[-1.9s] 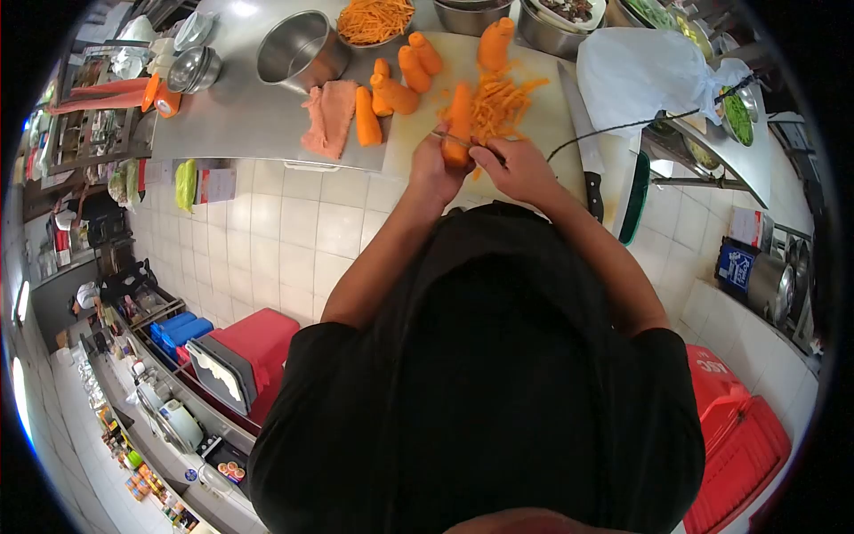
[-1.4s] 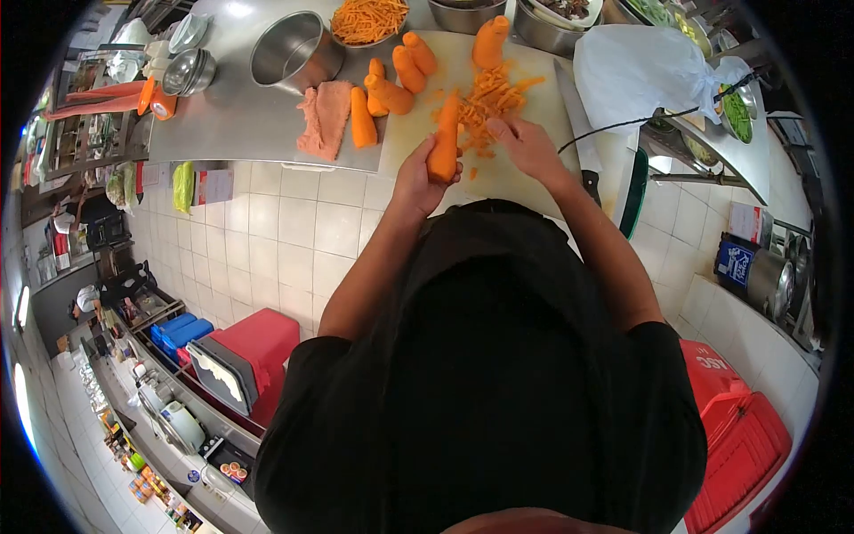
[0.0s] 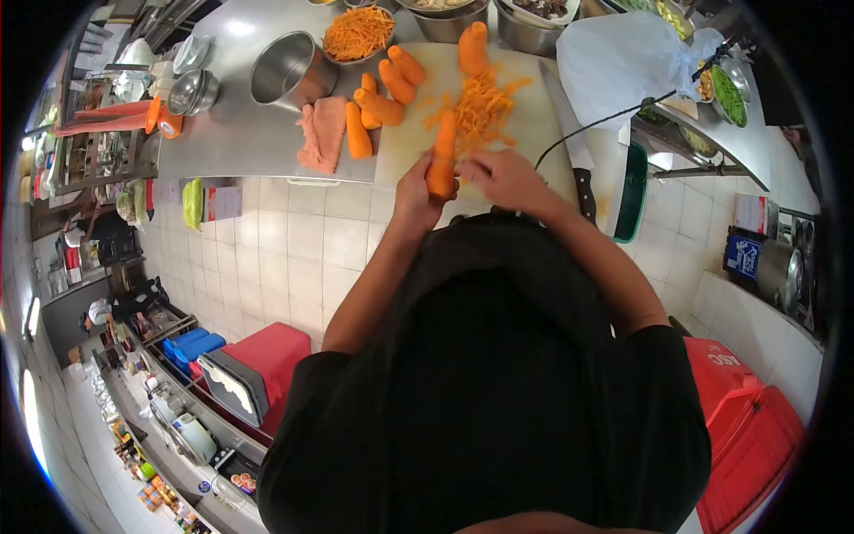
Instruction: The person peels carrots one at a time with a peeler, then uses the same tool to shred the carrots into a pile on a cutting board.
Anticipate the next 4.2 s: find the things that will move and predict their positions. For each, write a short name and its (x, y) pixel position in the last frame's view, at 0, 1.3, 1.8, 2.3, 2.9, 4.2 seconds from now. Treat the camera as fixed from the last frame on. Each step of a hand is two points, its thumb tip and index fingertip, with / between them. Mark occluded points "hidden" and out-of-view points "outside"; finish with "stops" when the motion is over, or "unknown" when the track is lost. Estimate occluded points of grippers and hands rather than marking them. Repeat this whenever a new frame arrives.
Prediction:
metal peeler with black handle: (463, 160) (500, 134) (468, 159) (487, 124) (464, 172) (471, 177)
slender orange carrot: (442, 156) (443, 136) (450, 131) (450, 150) (437, 145) (440, 154)
left hand: (424, 153)/(445, 147) (426, 133)/(446, 134) (431, 126)/(452, 125) (434, 139)/(455, 141) (418, 140)/(440, 138) (421, 147)/(440, 146)
right hand: (462, 170)/(476, 173) (500, 147)/(509, 154) (471, 167)/(490, 168) (481, 132)/(498, 141) (465, 184)/(489, 184) (475, 186)/(494, 189)

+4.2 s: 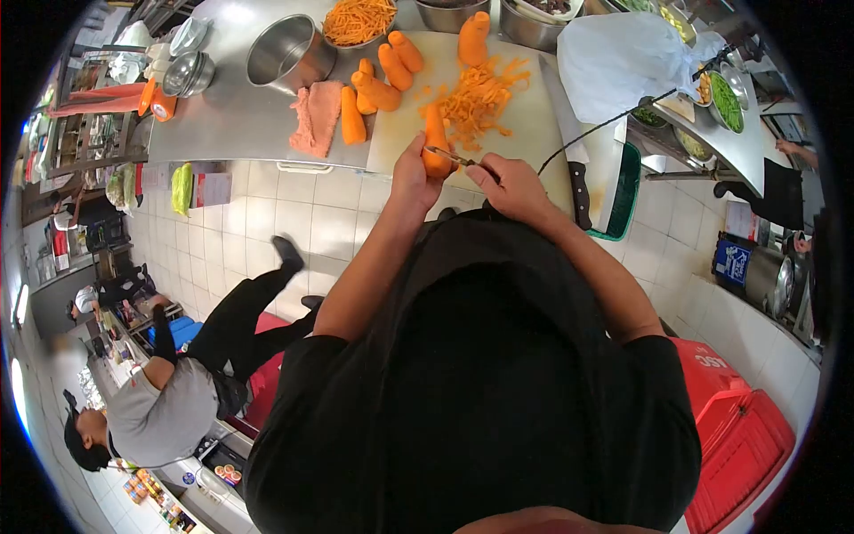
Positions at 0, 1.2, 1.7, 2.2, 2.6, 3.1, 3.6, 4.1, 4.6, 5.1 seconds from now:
metal peeler with black handle: (467, 163) (484, 136) (459, 163) (490, 134) (485, 118) (468, 148) (460, 156) (462, 146) (471, 121) (452, 158)
right hand: (470, 172)/(489, 176) (482, 147)/(501, 161) (456, 176)/(480, 176) (488, 144)/(508, 155) (481, 126)/(500, 140) (467, 159)/(488, 167) (458, 165)/(483, 170) (460, 155)/(479, 161) (477, 129)/(496, 143) (452, 170)/(478, 171)

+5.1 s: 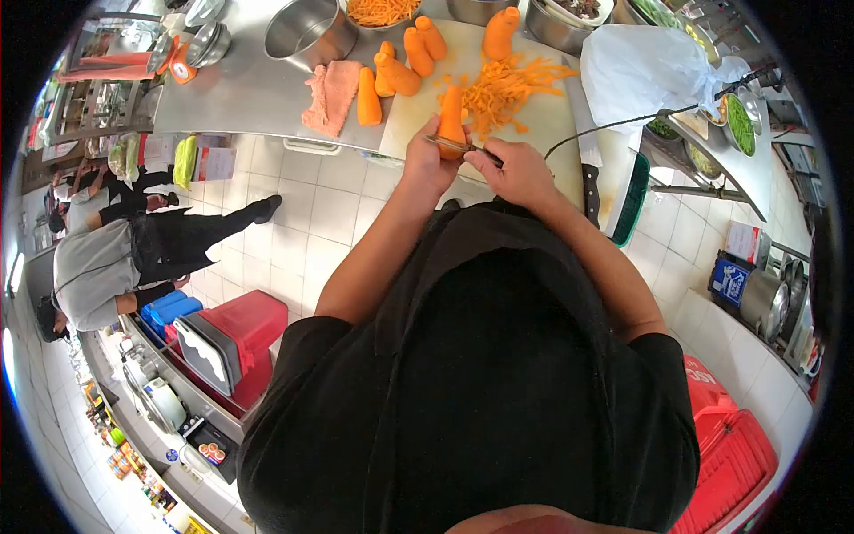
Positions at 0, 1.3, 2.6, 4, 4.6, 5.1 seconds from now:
metal peeler with black handle: (472, 147) (489, 143) (474, 152) (466, 150) (470, 130) (503, 109)
slender orange carrot: (451, 121) (454, 128) (450, 125) (448, 119) (452, 117) (401, 127)
left hand: (430, 116)/(455, 116) (436, 122)/(457, 122) (430, 122)/(449, 120) (430, 115)/(450, 116) (432, 114)/(450, 110) (376, 126)/(392, 115)
right hand: (471, 158)/(497, 163) (483, 153)/(502, 162) (469, 162)/(493, 167) (460, 161)/(483, 164) (474, 138)/(494, 146) (506, 118)/(518, 127)

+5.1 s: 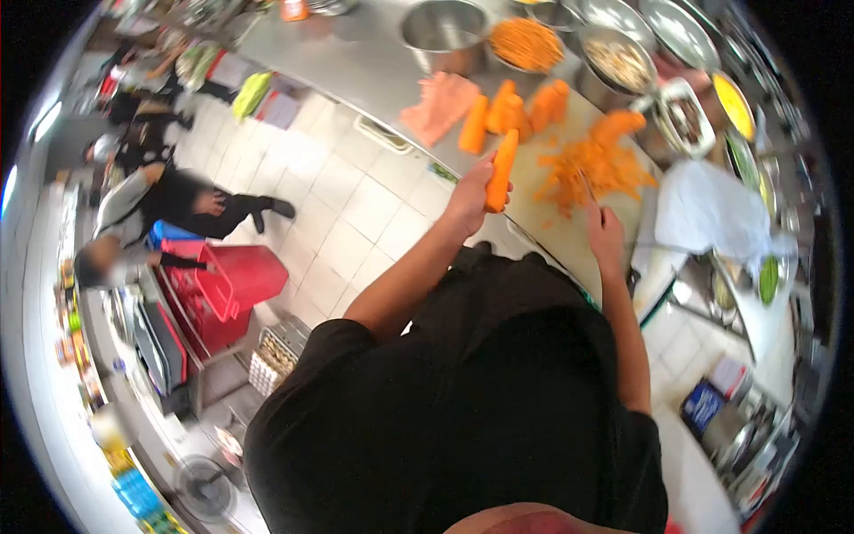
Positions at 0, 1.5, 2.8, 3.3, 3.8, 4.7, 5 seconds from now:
metal peeler with black handle: (591, 195) (586, 202) (576, 199) (587, 207) (579, 194) (560, 221) (586, 217)
slender orange carrot: (502, 171) (461, 110) stops
thick orange carrot: (515, 117) (511, 114) (544, 173) (547, 179) (531, 192) stops
left hand: (487, 162)/(501, 157) (508, 128)/(504, 94) (538, 150)/(555, 158) (542, 155)/(560, 163) (534, 168)/(553, 181) (525, 164)/(543, 172) (528, 166)/(545, 174)
right hand: (592, 205)/(595, 216) (581, 208)/(589, 217) (576, 209)/(579, 217) (584, 220)/(590, 230) (573, 201)/(576, 214) (553, 231)/(565, 237) (582, 224)/(584, 235)

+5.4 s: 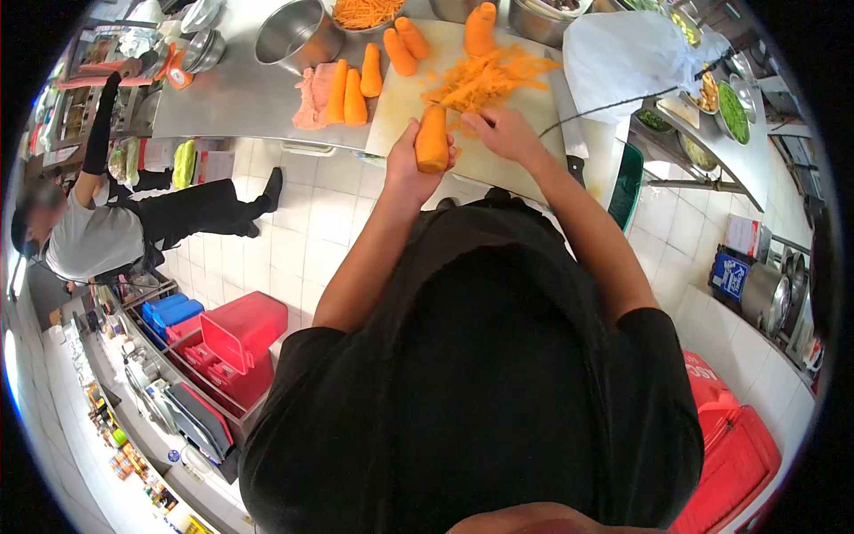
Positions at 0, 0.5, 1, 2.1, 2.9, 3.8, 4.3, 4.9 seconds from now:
metal peeler with black handle: (468, 112) (474, 107) (470, 117) (460, 143) (465, 118) (466, 107) (438, 150) (447, 144)
thick orange carrot: (431, 139) (430, 144) (434, 151) (413, 137) (429, 141) (418, 145) (415, 133) (428, 128)
left hand: (410, 121)/(437, 122) (407, 131)/(436, 133) (417, 135)/(440, 137) (393, 124)/(418, 121) (408, 124)/(437, 124) (399, 134)/(427, 135) (392, 121)/(421, 120) (403, 119)/(430, 117)
right hand: (463, 121)/(482, 131) (468, 120)/(481, 134) (466, 128)/(484, 138) (458, 153)/(480, 158) (461, 124)/(484, 135) (464, 114)/(483, 126) (436, 162)/(464, 166) (445, 155)/(464, 156)

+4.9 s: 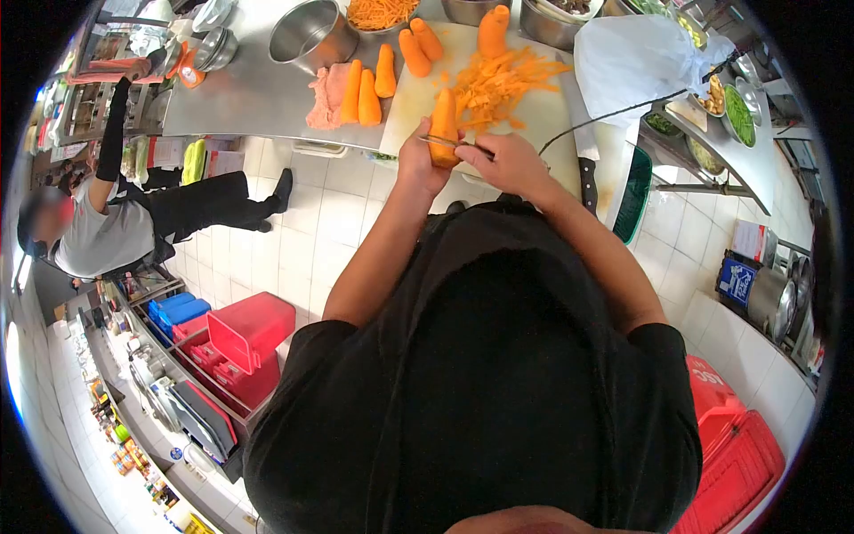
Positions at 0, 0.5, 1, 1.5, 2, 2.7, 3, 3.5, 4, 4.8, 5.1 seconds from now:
metal peeler with black handle: (463, 143) (482, 115) (466, 147) (477, 113) (470, 138) (468, 139) (490, 100) (455, 144) (442, 137) (458, 132) (489, 99)
thick orange carrot: (443, 128) (437, 136) (444, 122) (442, 131) (438, 127) (448, 120) (446, 134) (432, 125) (430, 113) (441, 116) (447, 131)
left hand: (418, 119)/(446, 117) (418, 127)/(443, 128) (424, 113)/(448, 114) (425, 115)/(452, 119) (416, 116)/(441, 117) (428, 111)/(451, 112) (429, 124)/(455, 129) (414, 112)/(436, 114) (410, 102)/(432, 104) (419, 109)/(443, 107) (427, 123)/(450, 120)
right hand: (461, 154)/(480, 156) (482, 125)/(495, 138) (463, 154)/(487, 158) (474, 121)/(494, 131) (467, 146)/(489, 156) (471, 146)/(488, 152) (486, 106)/(506, 117) (454, 154)/(476, 160) (435, 147)/(466, 155) (452, 140)/(470, 145) (479, 106)/(499, 121)

